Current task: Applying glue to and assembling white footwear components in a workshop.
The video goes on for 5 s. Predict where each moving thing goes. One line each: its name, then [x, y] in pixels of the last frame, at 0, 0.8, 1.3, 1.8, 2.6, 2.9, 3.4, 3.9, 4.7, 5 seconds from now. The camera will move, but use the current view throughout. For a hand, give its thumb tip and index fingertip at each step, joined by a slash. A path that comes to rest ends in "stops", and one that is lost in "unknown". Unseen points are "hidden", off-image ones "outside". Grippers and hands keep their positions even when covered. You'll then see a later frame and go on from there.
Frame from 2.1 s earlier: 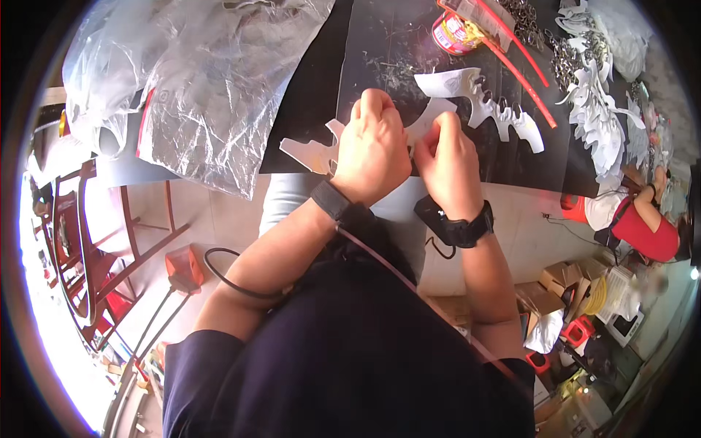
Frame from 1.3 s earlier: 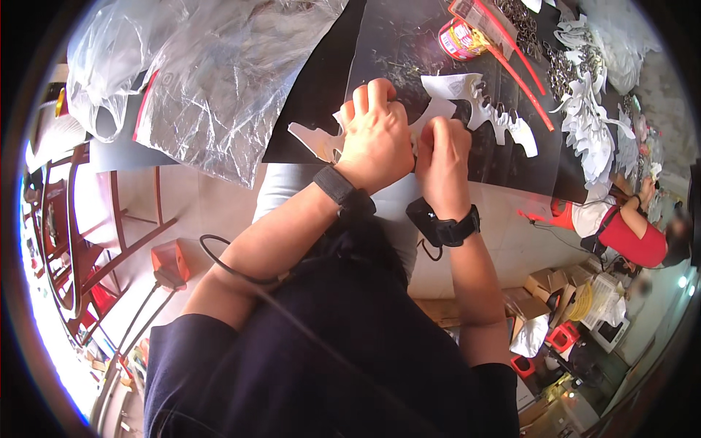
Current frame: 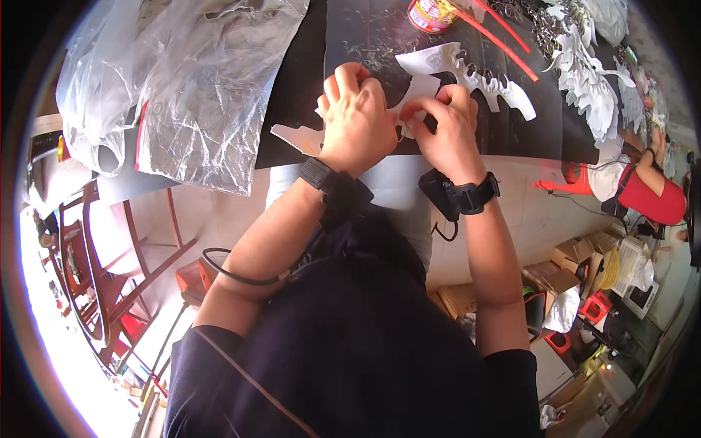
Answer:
right hand: [416, 119]/[408, 118] [414, 120]/[407, 116] [415, 120]/[406, 118] [413, 120]/[407, 116] [413, 121]/[410, 114] [413, 121]/[411, 114] [423, 115]/[429, 105] [412, 121]/[423, 113] stops

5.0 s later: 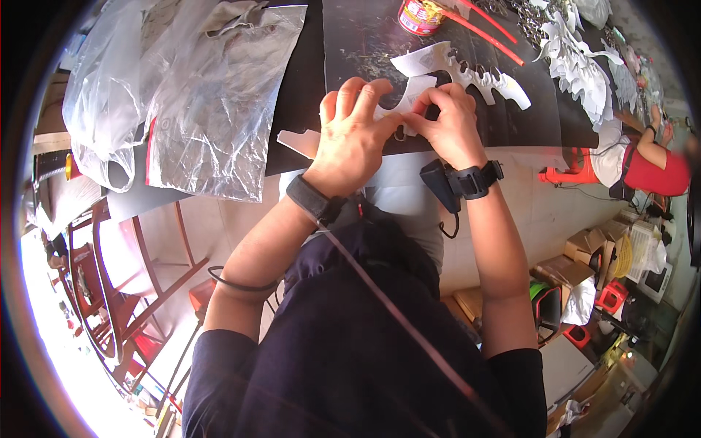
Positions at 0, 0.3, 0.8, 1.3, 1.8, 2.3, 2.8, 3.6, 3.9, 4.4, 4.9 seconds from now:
white notched shoe piece with metal rings: [392, 112] [393, 113] [396, 112] [407, 112] [381, 123] [375, 158] [372, 164] [374, 159] [375, 156] [377, 154] [361, 161]
left hand: [379, 132]/[402, 121] [376, 134]/[397, 122] [377, 139]/[397, 122] [391, 129]/[399, 118] [379, 131]/[363, 94] [382, 154]/[386, 136] [378, 150]/[387, 128] [353, 146]/[376, 109] [369, 143]/[364, 122] [352, 145]/[364, 121] [342, 134]/[352, 128]
right hand: [407, 121]/[418, 114] [405, 120]/[418, 113] [420, 112]/[422, 107] [411, 137]/[425, 108] [418, 119]/[425, 67] [395, 112]/[380, 88] [390, 116]/[381, 89] [389, 135]/[388, 96] [386, 137]/[380, 105] [396, 141]/[388, 115] [376, 174]/[375, 149]

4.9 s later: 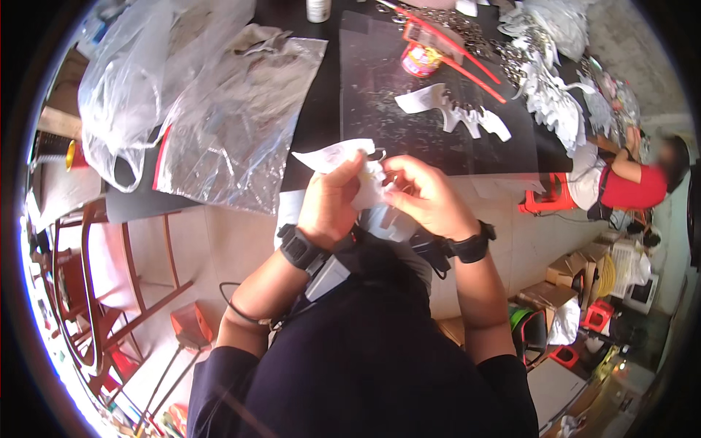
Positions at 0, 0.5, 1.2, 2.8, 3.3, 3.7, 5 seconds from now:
white notched shoe piece with metal rings: [370, 182] [379, 174] [352, 177] [215, 115] [131, 196] [118, 171] hidden
white notched shoe piece with metal rings: [457, 113] [454, 111] [372, 154] [208, 98] [134, 195] [123, 173] hidden
left hand: [356, 157]/[364, 154] [368, 166]/[375, 154] [359, 173]/[360, 145] [190, 93]/[183, 85] [113, 194]/[108, 196] [104, 178]/[101, 175] [275, 154]/[280, 147]
right hand: [383, 193]/[382, 172] [457, 117]/[462, 93] [396, 144]/[394, 131] [406, 192]/[400, 184] [413, 194]/[407, 186] [455, 195]/[452, 186] [589, 105]/[590, 97]

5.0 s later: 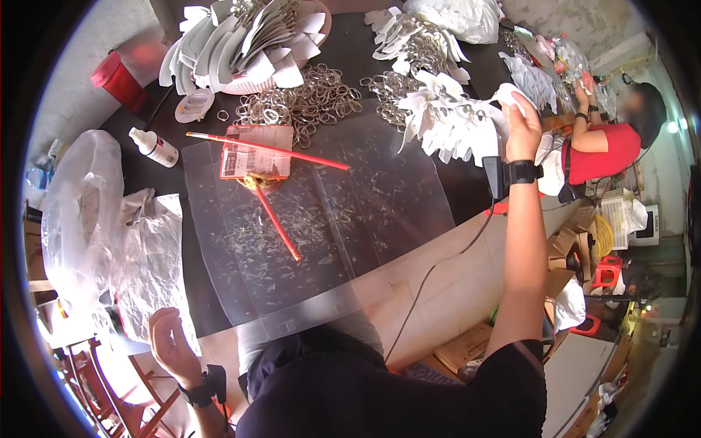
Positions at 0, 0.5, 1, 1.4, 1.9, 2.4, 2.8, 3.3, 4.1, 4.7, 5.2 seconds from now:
stack of white shoe pieces with rings: [458, 123] [458, 123] [458, 123] [458, 123] [458, 123] [458, 123] [458, 123] [458, 123] [452, 131] [447, 131] [446, 132]
left hand: [177, 322]/[176, 318] [186, 326]/[185, 322] [191, 324]/[190, 322] [192, 324]/[192, 323] [196, 331]/[195, 328] [199, 336]/[199, 333] [227, 350]/[221, 348] [216, 357]/[212, 354] [372, 330]/[382, 295] [466, 147]/[467, 149] [465, 146]/[456, 160]
right hand: [513, 105]/[512, 94] [500, 120]/[501, 108] [508, 136]/[510, 126] [495, 132]/[502, 137] [493, 121]/[501, 114] [497, 132]/[506, 124] [501, 150]/[509, 135] [483, 77]/[478, 72] [463, 124]/[463, 106] [471, 120]/[480, 106] [470, 122]/[475, 124]

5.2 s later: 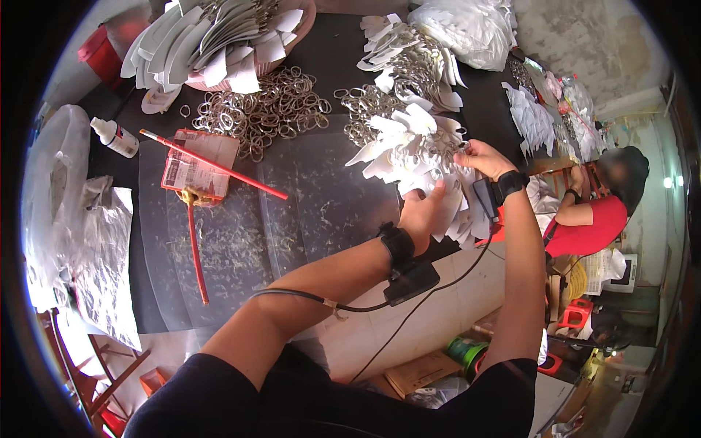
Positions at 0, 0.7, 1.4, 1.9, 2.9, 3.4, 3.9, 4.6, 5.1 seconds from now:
stack of white shoe pieces with rings: [424, 161] [438, 182] [462, 242] hidden [234, 13] [239, 11] [224, 7] [226, 13] [210, 7]
left hand: [440, 182]/[428, 193] [447, 213]/[447, 203] [471, 269]/[480, 252] unknown
right hand: [452, 155]/[458, 157] [469, 201]/[458, 176] [510, 236]/[494, 196] unknown

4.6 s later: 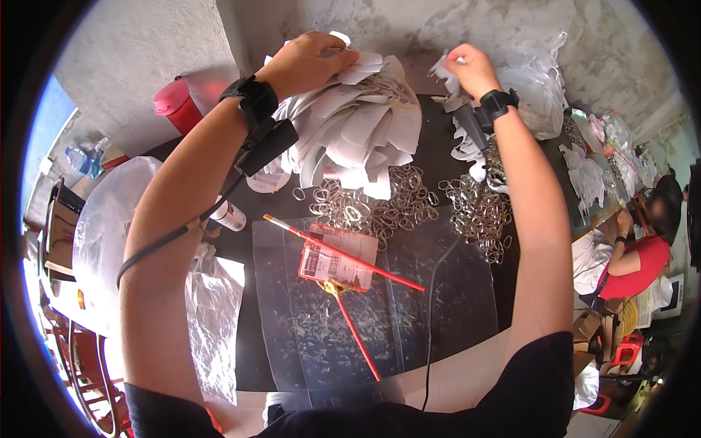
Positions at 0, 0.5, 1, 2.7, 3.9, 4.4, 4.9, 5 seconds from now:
stack of white shoe pieces with rings: [348, 107] [339, 101] [325, 109] [343, 120] [311, 103] stops
single white shoe piece: [449, 79] outside [347, 49] hidden [366, 42] [365, 26] [363, 38] [363, 38]
left hand: [354, 57]/[341, 45] [351, 85]/[344, 55] [328, 105]/[328, 73] [296, 113]/[324, 77] [169, 355]/[148, 320] [160, 353]/[146, 331] [175, 382]/[165, 362] [170, 371]/[159, 351]
right hand: [444, 60]/[448, 61] outside [354, 70]/[350, 61] [314, 58]/[314, 56] [391, 35]/[372, 25] [384, 30]/[399, 24] [370, 12]/[387, 30] [377, 10]/[393, 29]

